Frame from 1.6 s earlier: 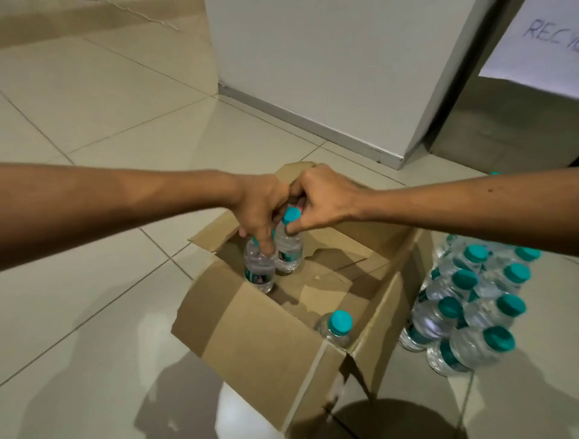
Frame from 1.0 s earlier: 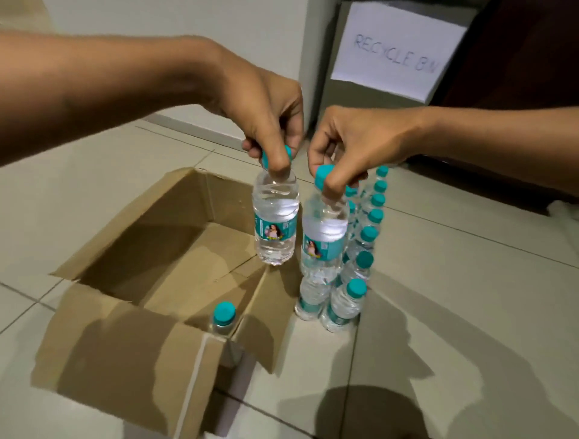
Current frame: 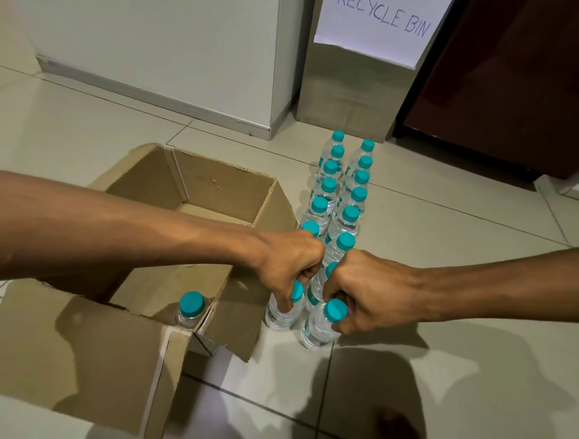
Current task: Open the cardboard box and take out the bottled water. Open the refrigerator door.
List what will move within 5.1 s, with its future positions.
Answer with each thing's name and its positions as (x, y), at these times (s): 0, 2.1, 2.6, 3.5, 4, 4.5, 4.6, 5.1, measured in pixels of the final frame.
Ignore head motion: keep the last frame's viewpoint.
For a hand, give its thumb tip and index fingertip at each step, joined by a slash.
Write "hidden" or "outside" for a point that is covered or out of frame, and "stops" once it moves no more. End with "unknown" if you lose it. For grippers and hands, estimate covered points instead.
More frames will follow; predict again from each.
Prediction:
small water bottle with teal cap: (284, 308) (269, 310) (269, 310) (269, 310) (269, 310) hidden hidden hidden
small water bottle with teal cap: (190, 312) (229, 245) (284, 354) (282, 354) hidden hidden hidden hidden
left hand: (294, 309)/(302, 280) (293, 148)/(294, 153) (376, 176)/(362, 177) (358, 187)/(359, 167) (409, 133)/(420, 89) (434, 101)/(431, 46) (453, 66)/(440, 17) unknown
right hand: (333, 324)/(341, 311) (231, 216)/(223, 202) (291, 359)/(286, 340) (275, 338)/(278, 299) (405, 200)/(402, 166) (483, 102)/(494, 58) (501, 75)/(514, 31) unknown

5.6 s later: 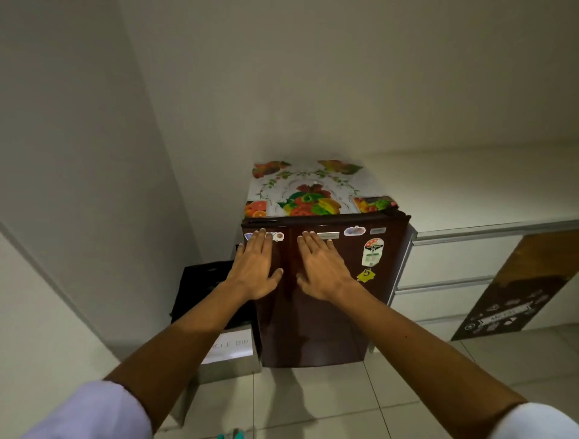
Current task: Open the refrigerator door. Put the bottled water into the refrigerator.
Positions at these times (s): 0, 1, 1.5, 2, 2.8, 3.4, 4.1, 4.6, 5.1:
maroon refrigerator door: (318, 288) (326, 303) (357, 342) (425, 358) (471, 347) (465, 341) (465, 341) hidden hidden
left hand: (282, 268)/(268, 231) (280, 271)/(274, 260) (342, 289)/(345, 291) (428, 291)/(457, 275) (414, 275)/(427, 249) (310, 268)/(310, 251) (308, 265)/(300, 254) (308, 270)/(300, 258) (308, 269)/(298, 260)
right hand: (297, 273)/(302, 232) (292, 244)/(300, 251) (361, 299)/(376, 303) (458, 316)/(487, 302) (426, 295)/(445, 274) (336, 267)/(342, 254) (319, 263)/(325, 257) (314, 265)/(322, 259) (314, 265)/(321, 259)

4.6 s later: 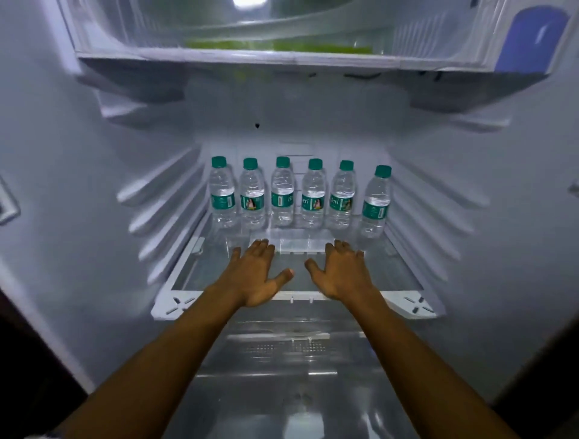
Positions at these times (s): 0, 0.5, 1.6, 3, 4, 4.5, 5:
small water bottle with teal cap: (223, 193) (223, 193) (224, 204) (198, 252) (192, 250) (193, 250) (196, 254)
small water bottle with teal cap: (252, 194) (252, 194) (250, 198) (247, 240) (235, 248) stops
left hand: (291, 269)/(272, 240) (289, 264)/(267, 244) (238, 197)/(221, 182) (221, 225)/(193, 200) (207, 231)/(187, 195) (204, 234)/(189, 196) (275, 161)/(256, 141)
right hand: (308, 258)/(328, 244) (307, 256)/(326, 245) (240, 172)/(253, 167) (240, 209)/(236, 185) (229, 214)/(225, 190) (227, 217)/(227, 188) (321, 168)/(322, 151)

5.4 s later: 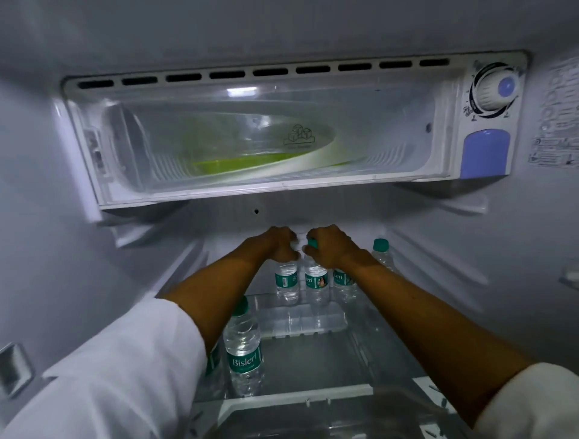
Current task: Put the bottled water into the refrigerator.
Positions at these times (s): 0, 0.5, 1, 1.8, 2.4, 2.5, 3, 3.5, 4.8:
small water bottle with teal cap: (287, 274) (292, 293) (281, 357) (290, 353) (291, 345) stops
small water bottle with teal cap: (316, 274) (324, 293) (329, 341) (329, 338) (331, 339) (326, 340) stops
small water bottle with teal cap: (344, 278) (344, 278) (344, 278) (344, 278) (344, 278) (344, 278) (344, 278) (347, 281) (377, 343)
small water bottle with teal cap: (383, 258) (383, 258) (383, 258) (383, 258) (383, 258) (383, 258) (380, 277) (377, 284) (414, 329)
left hand: (297, 256)/(294, 241) (289, 266)/(294, 250) (284, 308)/(289, 292) (292, 316)/(302, 296) (292, 318)/(303, 298) (297, 311)/(305, 290) (339, 243)/(343, 220) (353, 262)/(349, 253) (389, 299)/(368, 294)
right hand: (303, 249)/(311, 243) (312, 271)/(316, 256) (325, 304)/(314, 291) (323, 302)/(311, 288) (325, 307)/(310, 276) (335, 289)/(318, 259) (363, 246)/(375, 234) (378, 259)/(379, 241) (409, 308)/(418, 287)

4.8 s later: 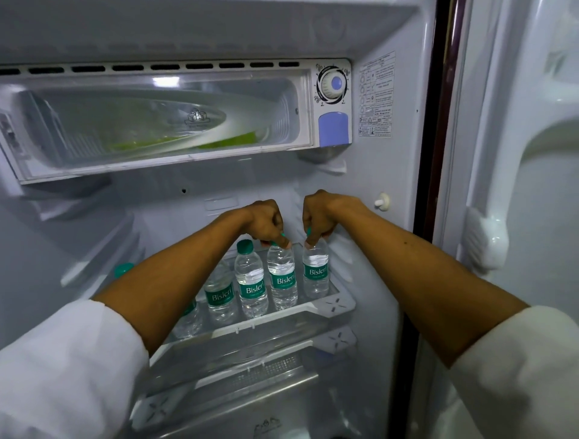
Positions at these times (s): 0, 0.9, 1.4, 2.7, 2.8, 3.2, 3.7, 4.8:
left hand: (291, 243)/(277, 242) (289, 244)/(279, 235) (288, 248)/(276, 231) (265, 259)/(259, 218) (261, 266)/(252, 220) (245, 265)/(233, 217) (221, 271)/(185, 207) unknown
right hand: (305, 247)/(313, 233) (305, 243)/(310, 229) (306, 241)/(307, 228) (282, 237)/(287, 208) (275, 241)/(280, 210) (246, 225)/(259, 207) (224, 245)/(240, 227) unknown

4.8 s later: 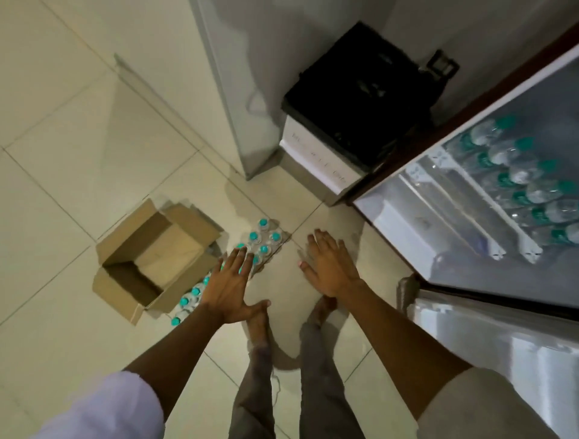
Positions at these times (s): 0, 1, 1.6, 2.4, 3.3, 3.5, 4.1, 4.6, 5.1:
small water bottle with teal cap: (263, 227) (263, 227) (269, 225) (384, 214) (547, 156) (562, 127) (516, 126) (509, 131) hidden
small water bottle with teal cap: (275, 239) (276, 240) (292, 235) (398, 224) outside outside (545, 133) hidden hidden
left hand: (273, 298)/(253, 250) (262, 230)/(268, 213) (270, 225)/(273, 216) (383, 212)/(386, 190) (556, 160)/(567, 138) (577, 128)/outside (532, 126)/(545, 94) (517, 130)/(531, 103) (507, 134)/(520, 108)
right hand: (301, 259)/(311, 232) (277, 242)/(274, 231) (292, 234)/(287, 222) (403, 219)/(408, 198) outside outside (529, 122)/(559, 122) (523, 122)/(548, 125) (525, 120)/(547, 127)

